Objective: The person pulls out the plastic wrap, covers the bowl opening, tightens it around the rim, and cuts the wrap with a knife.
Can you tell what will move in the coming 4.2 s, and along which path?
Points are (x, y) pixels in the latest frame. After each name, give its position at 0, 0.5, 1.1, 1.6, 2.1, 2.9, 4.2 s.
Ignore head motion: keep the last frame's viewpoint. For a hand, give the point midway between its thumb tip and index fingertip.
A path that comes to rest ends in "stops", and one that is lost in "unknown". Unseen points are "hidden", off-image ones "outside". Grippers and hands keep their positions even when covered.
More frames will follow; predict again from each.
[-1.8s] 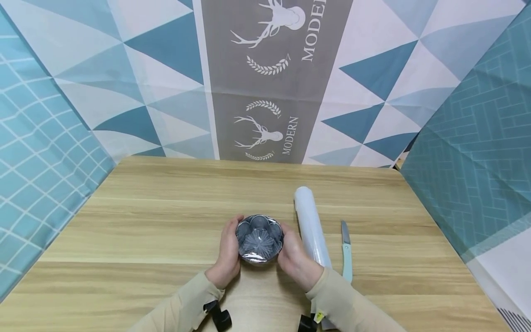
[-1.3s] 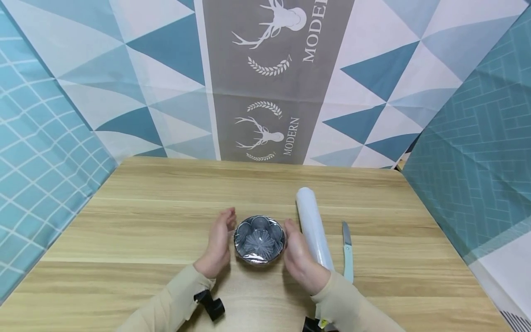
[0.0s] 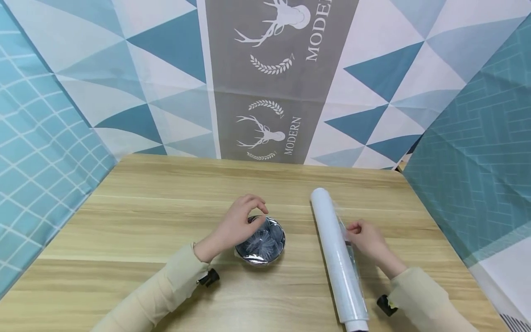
folding knife with light blue handle: hidden hidden hidden (356, 256) (354, 232) (303, 216) (294, 220)
left hand: (261, 218) (267, 221) (272, 218) (276, 217) (279, 213) (285, 209) (273, 213)
right hand: (344, 232) (349, 244) (350, 248) (351, 245) (348, 223) (301, 218) (287, 219)

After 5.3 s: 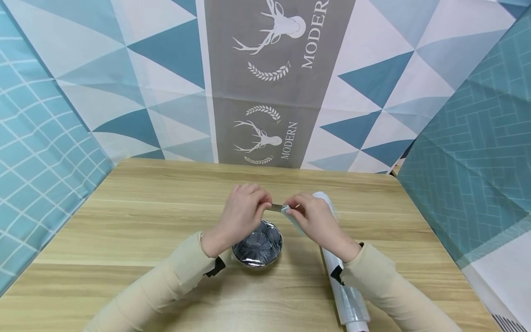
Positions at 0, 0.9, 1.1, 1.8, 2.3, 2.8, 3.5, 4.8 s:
folding knife with light blue handle: (288, 213) (280, 209) (278, 210) (278, 210) (279, 213) (288, 219) (320, 219) (357, 239)
left hand: (266, 205) (264, 200) (264, 201) (267, 211) (269, 213) (277, 218) (261, 223) (236, 222)
right hand: (281, 210) (283, 198) (283, 197) (284, 198) (285, 200) (286, 198) (310, 198) (347, 222)

